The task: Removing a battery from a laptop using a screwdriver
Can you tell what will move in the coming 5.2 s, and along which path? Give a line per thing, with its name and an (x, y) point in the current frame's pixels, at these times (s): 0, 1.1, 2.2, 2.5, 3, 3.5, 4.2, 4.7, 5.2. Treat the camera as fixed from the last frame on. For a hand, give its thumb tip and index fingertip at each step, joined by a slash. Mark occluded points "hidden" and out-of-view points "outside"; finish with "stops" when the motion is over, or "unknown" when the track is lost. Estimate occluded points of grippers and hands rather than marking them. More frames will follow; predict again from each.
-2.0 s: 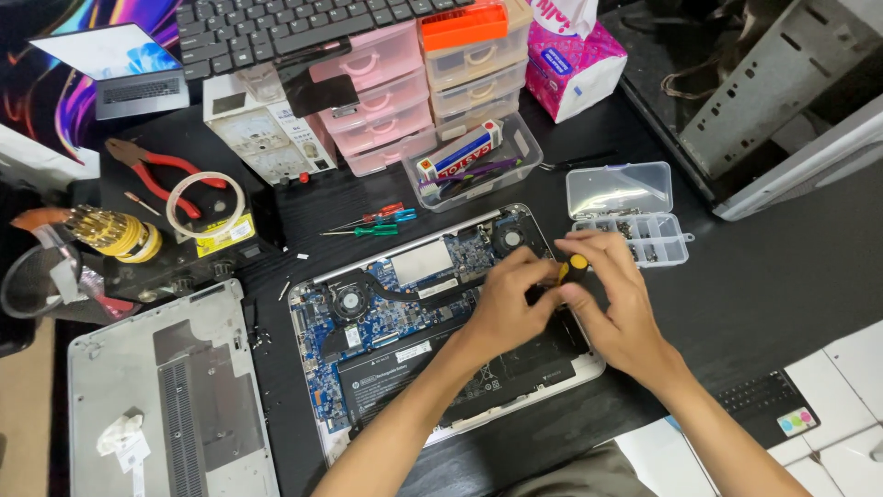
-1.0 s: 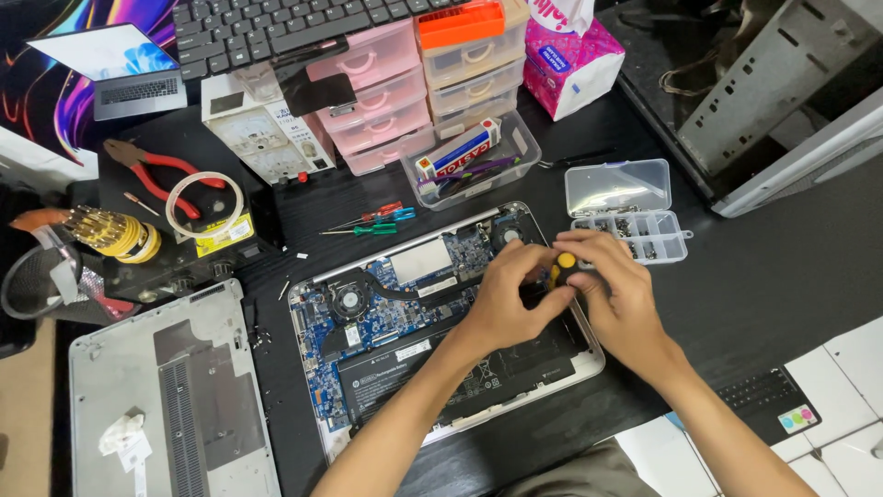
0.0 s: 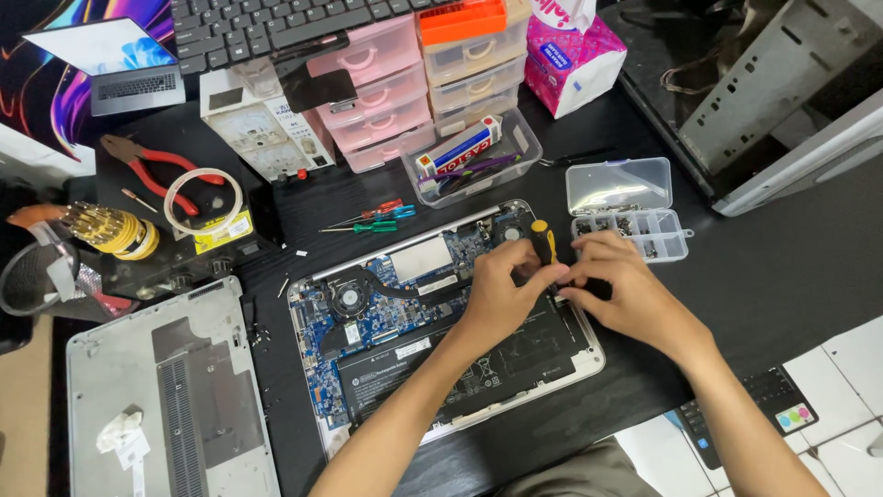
yellow and black screwdriver: (546, 250) (539, 245) (516, 231) (524, 248) (508, 429) (280, 422) (239, 415) (372, 461) (425, 444)
left hand: (561, 265)/(544, 271) (559, 260)/(540, 269) (540, 241)/(538, 248) (541, 264)/(550, 251) (465, 396)/(496, 379) (296, 421)/(286, 396) (254, 417)/(261, 404) (386, 482)/(412, 439) (456, 438)/(455, 419)
right hand: (565, 292)/(564, 289) (560, 301)/(560, 301) (561, 296)/(564, 298) (574, 284)/(571, 290) (516, 369)/(517, 389) (475, 399)/(465, 388) (470, 397)/(464, 393) (460, 474)/(435, 434) (472, 438)/(474, 428)

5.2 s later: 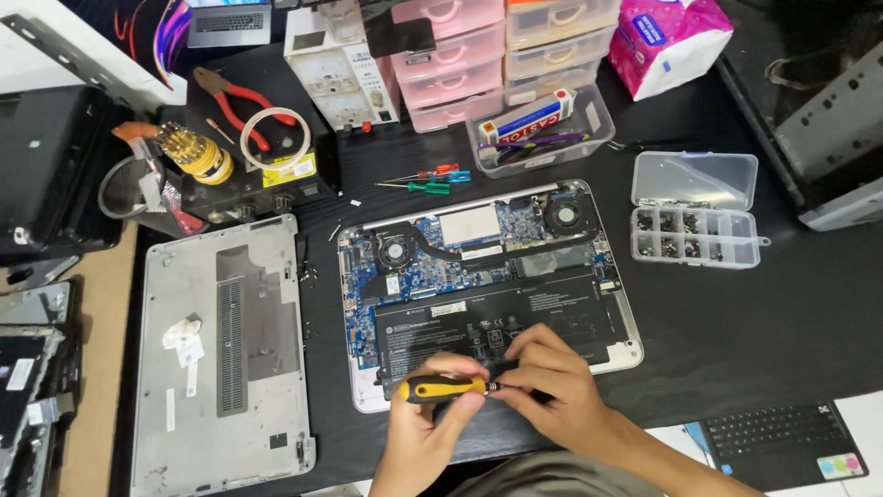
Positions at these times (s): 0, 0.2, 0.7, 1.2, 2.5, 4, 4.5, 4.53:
yellow and black screwdriver: (448, 388) (445, 388) (332, 370) (290, 375) (440, 422) (382, 375) (354, 289) (380, 295)
left hand: (479, 389)/(481, 372) (476, 387)/(476, 375) (354, 358)/(356, 348) (296, 365)/(310, 352) (451, 430)/(442, 395) (397, 375)/(401, 345) (403, 279)/(407, 275) (419, 281)/(423, 275)
right hand: (494, 394)/(497, 385) (499, 389)/(506, 378) (641, 281)/(638, 279) (628, 301)/(623, 281) (624, 297)/(631, 283) (607, 265)/(619, 276) (483, 409)/(481, 338) (475, 420)/(477, 342)

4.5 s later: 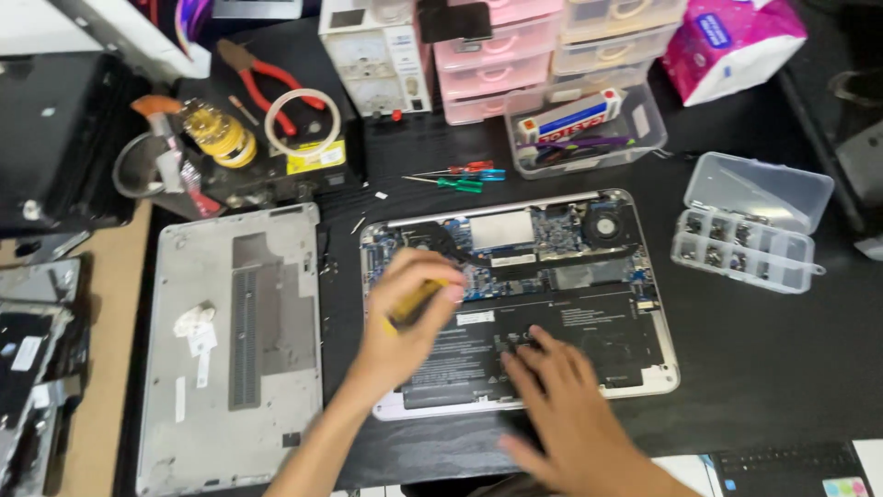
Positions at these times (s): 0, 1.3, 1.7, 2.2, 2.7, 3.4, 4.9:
yellow and black screwdriver: (415, 300) (607, 213) (614, 216) (445, 311) (421, 349) (410, 363) (357, 379)
left hand: (458, 288)/(462, 281) (635, 241)/(628, 218) (639, 238)/(634, 234) (482, 311)/(476, 299) (464, 405)/(436, 336) (461, 399)/(420, 349) (390, 402)/(364, 358)
right hand: (500, 432)/(507, 352) (479, 450)/(491, 361) (479, 451)/(492, 362) (578, 355)/(595, 283) (578, 385)/(592, 278) (560, 355)/(583, 295) (612, 401)/(602, 331)

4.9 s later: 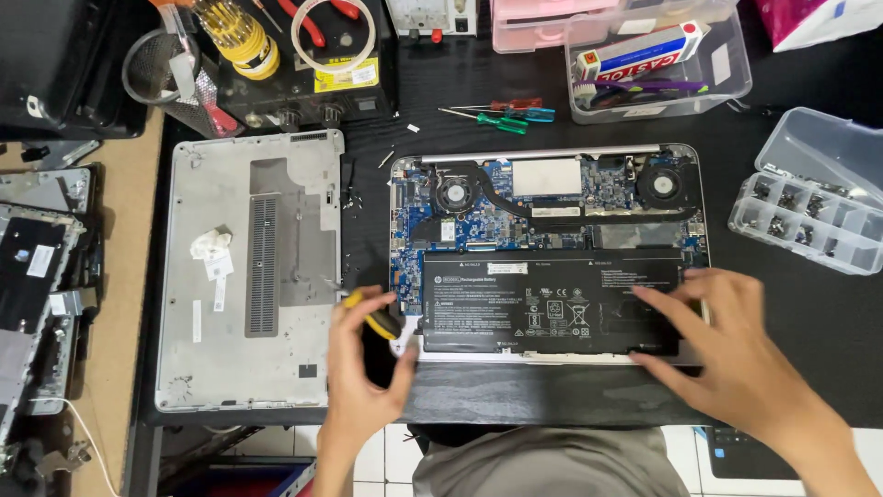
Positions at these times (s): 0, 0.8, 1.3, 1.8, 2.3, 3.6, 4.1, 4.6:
yellow and black screwdriver: (378, 319) (380, 348) (383, 345) (372, 356) (373, 354) (379, 338) (373, 335) (367, 339)
left hand: (411, 345)/(387, 297) (397, 351)/(411, 347) (401, 351)/(422, 349) (405, 353)/(412, 359) (421, 350)/(390, 372) (422, 332)/(394, 361) (419, 335)/(386, 356) (423, 339)/(387, 357)
right hand: (638, 365)/(639, 294) (687, 395)/(689, 350) (695, 394)/(681, 349) (703, 364)/(683, 356) (686, 351)/(691, 390) (683, 355)/(701, 406) (682, 357)/(700, 407) (685, 365)/(700, 414)

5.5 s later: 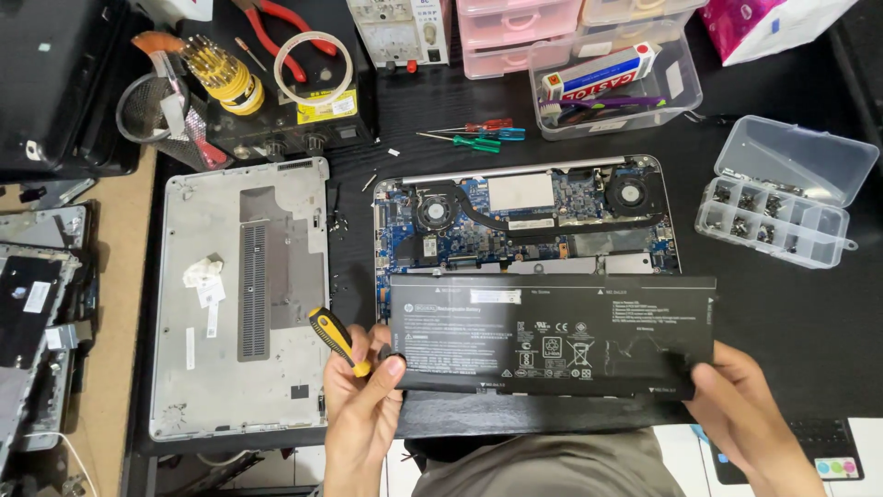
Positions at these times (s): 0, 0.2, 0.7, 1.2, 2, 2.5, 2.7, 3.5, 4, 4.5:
yellow and black screwdriver: (339, 342) (337, 341) (370, 346) (337, 346) (121, 312) (217, 329) (235, 329) (390, 359) (390, 362) (354, 357)
black HP laptop battery: (550, 335) (547, 334) (508, 289) (465, 314) (250, 303) (312, 246) (354, 260) (459, 266) (455, 261) (429, 259)
left hand: (399, 363)/(364, 365) (389, 359)/(360, 358) (431, 372)/(405, 355) (398, 349)/(365, 349) (193, 304)/(156, 316) (281, 306)/(250, 328) (298, 305)/(270, 328) (450, 340)/(423, 356) (451, 343)/(420, 357) (417, 337)/(385, 347)
right hand: (699, 367)/(659, 346) (682, 363)/(658, 365) (616, 370)/(594, 346) (561, 423)/(551, 406) (616, 361)/(606, 348) (605, 364)/(598, 356) (604, 364)/(596, 354) (623, 288)/(599, 255) (610, 291)/(591, 265) (579, 316)/(591, 331)

